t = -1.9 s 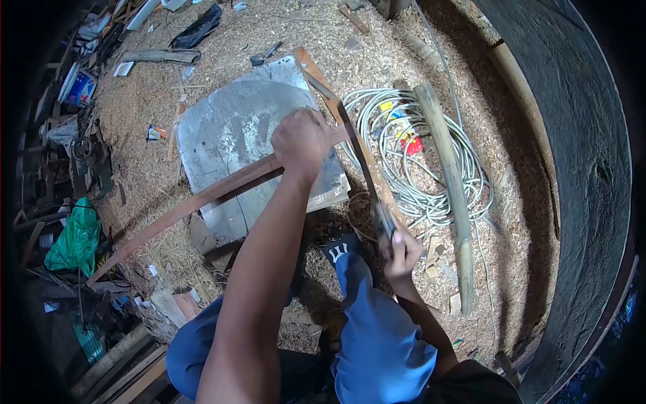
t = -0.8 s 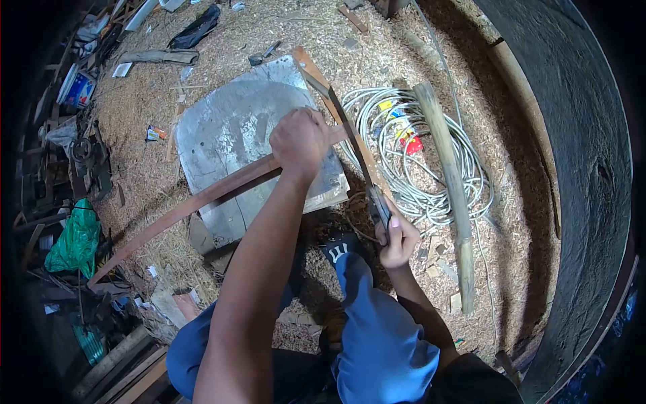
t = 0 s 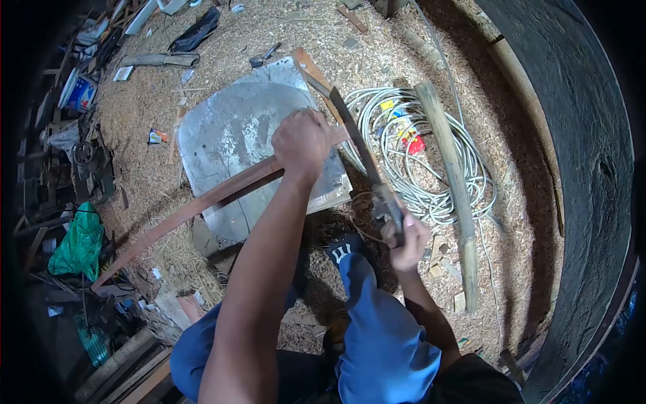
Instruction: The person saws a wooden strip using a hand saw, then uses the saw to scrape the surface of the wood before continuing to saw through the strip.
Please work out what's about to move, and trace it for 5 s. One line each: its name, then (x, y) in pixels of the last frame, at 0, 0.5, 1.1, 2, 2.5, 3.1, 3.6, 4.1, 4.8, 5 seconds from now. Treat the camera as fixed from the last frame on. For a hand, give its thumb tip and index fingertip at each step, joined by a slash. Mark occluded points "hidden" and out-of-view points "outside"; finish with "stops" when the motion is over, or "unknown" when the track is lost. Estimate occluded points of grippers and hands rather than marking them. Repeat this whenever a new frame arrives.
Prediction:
hand saw with dark blade: (370, 170) (381, 167) (382, 167) (374, 187) (373, 194) (366, 172) (375, 194) (373, 192) (375, 196) (366, 171)
right hand: (411, 213)/(395, 194) (426, 198)/(415, 229) (426, 194)/(414, 214) (406, 236)/(394, 216) (404, 240)/(395, 221) (399, 220)/(390, 200) (404, 243)/(395, 223) (401, 241)/(393, 220) (403, 244)/(394, 223) (398, 220)/(390, 199)

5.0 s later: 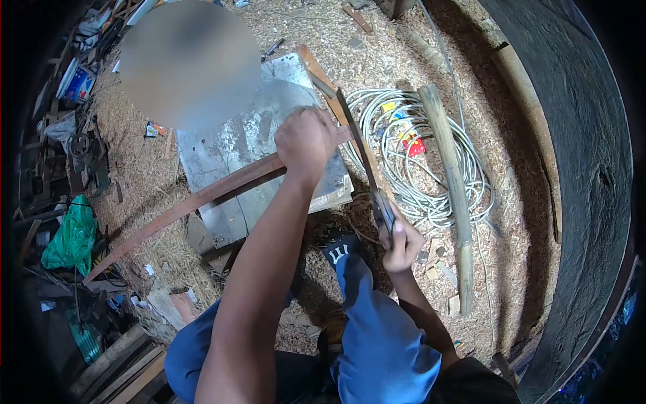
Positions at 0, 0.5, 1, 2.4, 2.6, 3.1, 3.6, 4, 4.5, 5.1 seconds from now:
hand saw with dark blade: (368, 172) (369, 172) (376, 196) (369, 177) (374, 197) (377, 199) (372, 189) (372, 191) (367, 169) (376, 201)
right hand: (399, 223)/(392, 201) (400, 222)/(391, 202) (403, 243)/(395, 222) (401, 226)/(391, 206) (401, 240)/(393, 218) (403, 244)/(393, 223) (403, 235)/(391, 216) (403, 235)/(391, 214) (398, 222)/(388, 199) (417, 258)/(394, 225)

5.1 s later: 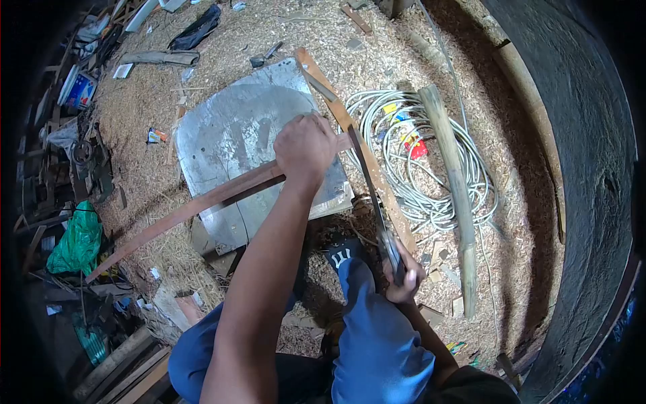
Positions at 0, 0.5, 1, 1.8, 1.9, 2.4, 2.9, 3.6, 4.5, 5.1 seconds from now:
hand saw with dark blade: (376, 207) (375, 200) (370, 183) (369, 183) (369, 183) (374, 205) (377, 204) (375, 207) (376, 205) (369, 179)
right hand: (417, 265)/(395, 231) (418, 260)/(395, 226) (411, 241)/(390, 209) (408, 239)/(391, 209) (407, 239)/(390, 208) (410, 265)/(394, 234) (415, 261)/(397, 231) (411, 265)/(392, 235) (415, 262)/(395, 232) (406, 231)/(389, 204)

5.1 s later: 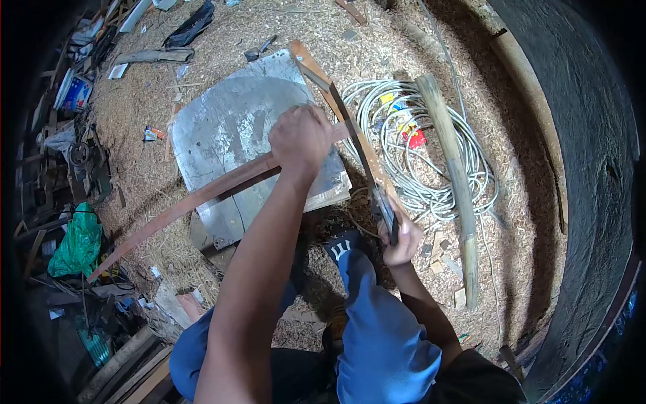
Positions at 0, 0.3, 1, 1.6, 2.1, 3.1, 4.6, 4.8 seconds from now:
hand saw with dark blade: (366, 168) (369, 179) (372, 195) (364, 162) (366, 166) (371, 187) (372, 190) (364, 167)
right hand: (406, 220)/(388, 193) (406, 235)/(389, 206) (409, 254)/(391, 223) (403, 214)/(389, 188) (403, 220)/(389, 191) (402, 243)/(396, 219) (398, 242)/(392, 216) (391, 221)/(386, 195)

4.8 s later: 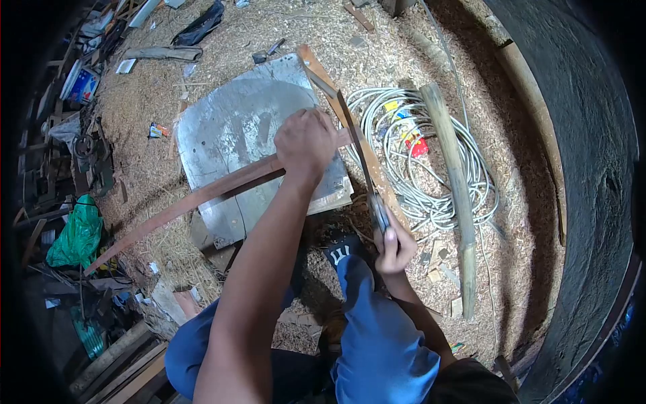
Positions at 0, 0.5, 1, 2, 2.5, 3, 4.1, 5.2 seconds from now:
hand saw with dark blade: (366, 174) (366, 168) (369, 183) (375, 195) (368, 174) (368, 176) (370, 180) (399, 184)
right hand: (390, 227)/(386, 202) (389, 224)/(387, 200) (390, 235)/(389, 211) (419, 256)/(394, 224) (414, 234)/(388, 200) (412, 232)/(389, 202) (409, 235)/(393, 207) (430, 254)/(414, 221)

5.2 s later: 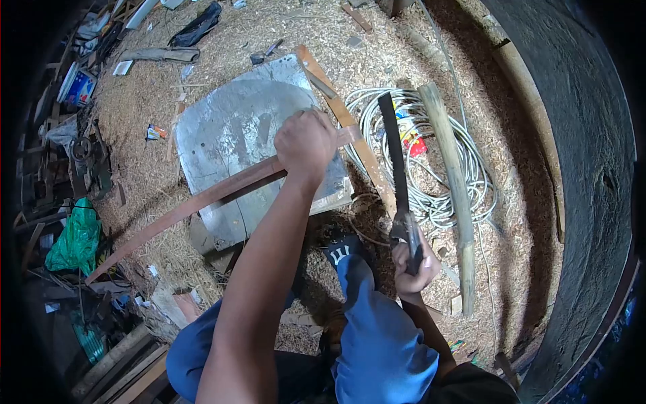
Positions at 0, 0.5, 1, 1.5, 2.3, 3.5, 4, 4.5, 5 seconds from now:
hand saw with dark blade: (400, 184) (379, 188) (377, 191) (375, 191) (369, 177) (366, 178) (372, 190) (377, 202) (372, 190)
right hand: (431, 253)/(414, 220) (408, 249)/(402, 223) (403, 250)/(399, 223) (403, 244)/(395, 221) (411, 231)/(389, 202) (403, 234)/(387, 204) (409, 244)/(390, 217) (412, 255)/(394, 225) (409, 246)/(392, 215)

